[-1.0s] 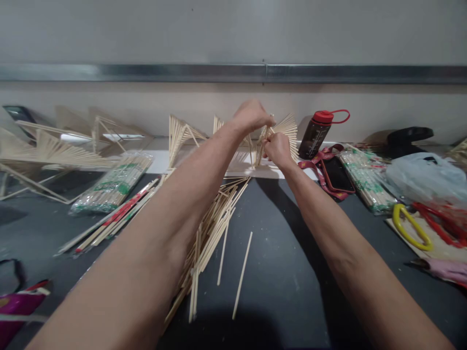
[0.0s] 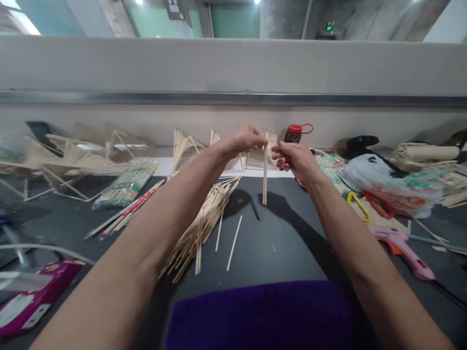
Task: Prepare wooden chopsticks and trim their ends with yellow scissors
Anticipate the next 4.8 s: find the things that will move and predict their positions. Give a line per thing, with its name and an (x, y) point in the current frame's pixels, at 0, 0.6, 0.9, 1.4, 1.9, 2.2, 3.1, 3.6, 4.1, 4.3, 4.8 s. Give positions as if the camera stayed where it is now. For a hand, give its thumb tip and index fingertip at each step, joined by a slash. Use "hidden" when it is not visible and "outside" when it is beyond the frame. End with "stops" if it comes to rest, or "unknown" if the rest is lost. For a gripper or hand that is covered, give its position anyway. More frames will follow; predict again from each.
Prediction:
scissors with yellow and red handles: (365, 202) (365, 202) (365, 202) (365, 202) (365, 202) (365, 202) (363, 196) (363, 177) (317, 174) (285, 192) (286, 220)
wooden chopstick: (266, 171) (258, 226) (267, 247) (283, 283) (273, 252) (298, 232) (285, 227) (280, 224) (253, 221) (243, 224) (238, 244)
wooden chopstick: (264, 171) (254, 224) (262, 246) (270, 274) (270, 249) (296, 231) (284, 227) (278, 224) (251, 221) (241, 224) (236, 244)
left hand: (269, 145)/(265, 148) (290, 209)/(279, 210) (298, 228)/(286, 229) (311, 247)/(302, 257) (299, 234)/(298, 233) (304, 237)/(299, 235) (288, 232)/(289, 229) (285, 229)/(285, 225) (258, 213)/(259, 209) (249, 212)/(251, 208) (250, 218)/(250, 216)
right hand: (276, 144)/(271, 151) (283, 208)/(276, 194) (296, 231)/(295, 222) (317, 253)/(312, 246) (303, 232)/(300, 229) (307, 237)/(306, 232) (375, 198)/(383, 197) (376, 183)/(370, 183) (320, 178)/(295, 183) (287, 216)/(275, 203) (286, 248)/(287, 226)

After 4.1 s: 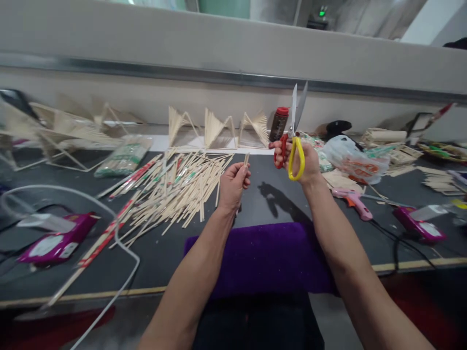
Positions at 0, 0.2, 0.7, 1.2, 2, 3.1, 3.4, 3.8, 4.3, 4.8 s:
scissors with yellow and red handles: (292, 139) (267, 155) (268, 181) (270, 184) (268, 184) (267, 185) (267, 186) (267, 187) (265, 185) (268, 182)
wooden chopstick: (244, 175) (236, 176) (233, 190) (237, 188) (238, 187) (238, 190) (239, 190) (238, 191) (237, 192) (240, 189)
wooden chopstick: (242, 175) (234, 176) (231, 190) (235, 189) (236, 188) (237, 191) (237, 191) (236, 192) (235, 192) (237, 188)
left hand: (248, 167)/(248, 167) (240, 165)/(242, 165) (241, 169)/(242, 170) (245, 177)/(246, 175) (247, 177)/(248, 176) (250, 178)/(250, 177) (249, 178)/(249, 178) (250, 178)/(249, 179) (250, 175)/(247, 179) (250, 176)/(250, 175)
right hand: (293, 140)/(276, 148) (268, 169)/(261, 164) (268, 196)/(270, 183) (267, 198)/(273, 191) (266, 198)/(271, 191) (263, 200)/(270, 191) (264, 200)/(270, 190) (263, 197)/(269, 193) (268, 193)/(269, 190) (268, 190)/(271, 188)

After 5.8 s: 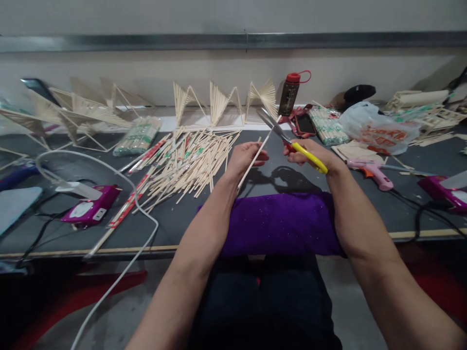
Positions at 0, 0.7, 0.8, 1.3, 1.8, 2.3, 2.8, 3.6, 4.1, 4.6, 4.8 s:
scissors with yellow and red handles: (292, 143) (278, 152) (277, 152) stops
wooden chopstick: (255, 157) (261, 184) stops
left hand: (264, 144)/(264, 148) (262, 147)/(258, 145) (260, 146)/(257, 145) (260, 138)/(258, 145) (261, 139)/(258, 145) (259, 140)/(256, 146) stops
right hand: (288, 161)/(285, 156) (275, 166)/(281, 161) (273, 165)/(281, 160) (269, 164)/(276, 158) (276, 162)/(278, 159) (270, 164)/(276, 158) (270, 164)/(277, 161) (269, 166)/(277, 160) (271, 166)/(277, 162) (271, 165)/(278, 162) (267, 166)/(276, 161)

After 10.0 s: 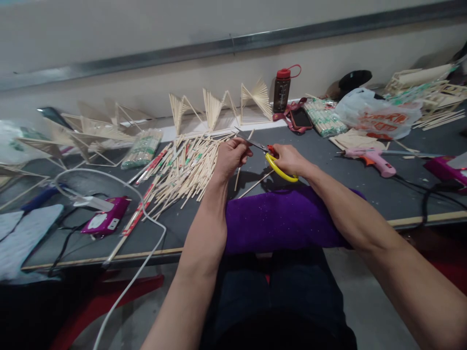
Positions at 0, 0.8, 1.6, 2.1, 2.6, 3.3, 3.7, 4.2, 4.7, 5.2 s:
scissors with yellow and red handles: (268, 152) (269, 150) (270, 151) (269, 152) (270, 151) (270, 152) (269, 151) (278, 142) (289, 154) (291, 154)
wooden chopstick: (242, 160) (242, 159) (243, 159) (241, 160) (242, 159) (242, 160) (242, 159) (238, 159) (243, 161) (252, 163)
left hand: (249, 144)/(250, 147) (249, 144)/(250, 146) (252, 145)/(253, 149) (250, 145)/(253, 148) (252, 144)/(252, 149) (249, 148)/(251, 149) (250, 145)/(251, 147) (245, 138)/(247, 138) (256, 145)/(257, 147) (264, 159)/(266, 158)
right hand: (270, 160)/(273, 159) (270, 160)/(273, 159) (266, 165)/(272, 159) (270, 162)/(272, 161) (265, 164)/(271, 159) (270, 160)/(273, 160) (263, 164)/(272, 161) (272, 155)/(282, 150) (290, 163)/(298, 156) (268, 156)/(265, 158)

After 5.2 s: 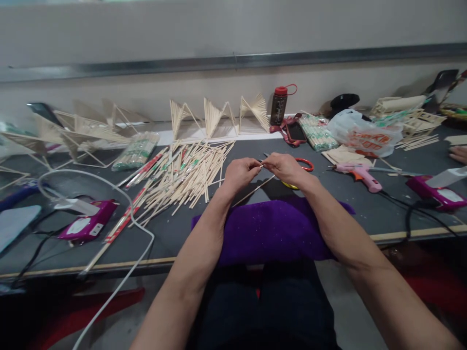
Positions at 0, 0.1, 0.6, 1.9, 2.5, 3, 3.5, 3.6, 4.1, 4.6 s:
wooden chopstick: (248, 172) (249, 173) (250, 173) (239, 166) (229, 186) (231, 183) (234, 180) (232, 185) (233, 180) (233, 174)
left hand: (260, 169)/(263, 169) (260, 170)/(262, 170) (261, 169)/(262, 172) (243, 145)/(243, 139) (245, 150)/(245, 150) unknown
right hand: (264, 167)/(261, 168) (264, 167)/(263, 170) (263, 168)/(264, 172) (367, 142)/(368, 137) (249, 165)/(239, 153) (264, 152)/(258, 151) (331, 120)/(294, 118) (326, 120)/(287, 118) (271, 137)/(249, 135) (246, 172)/(242, 174)

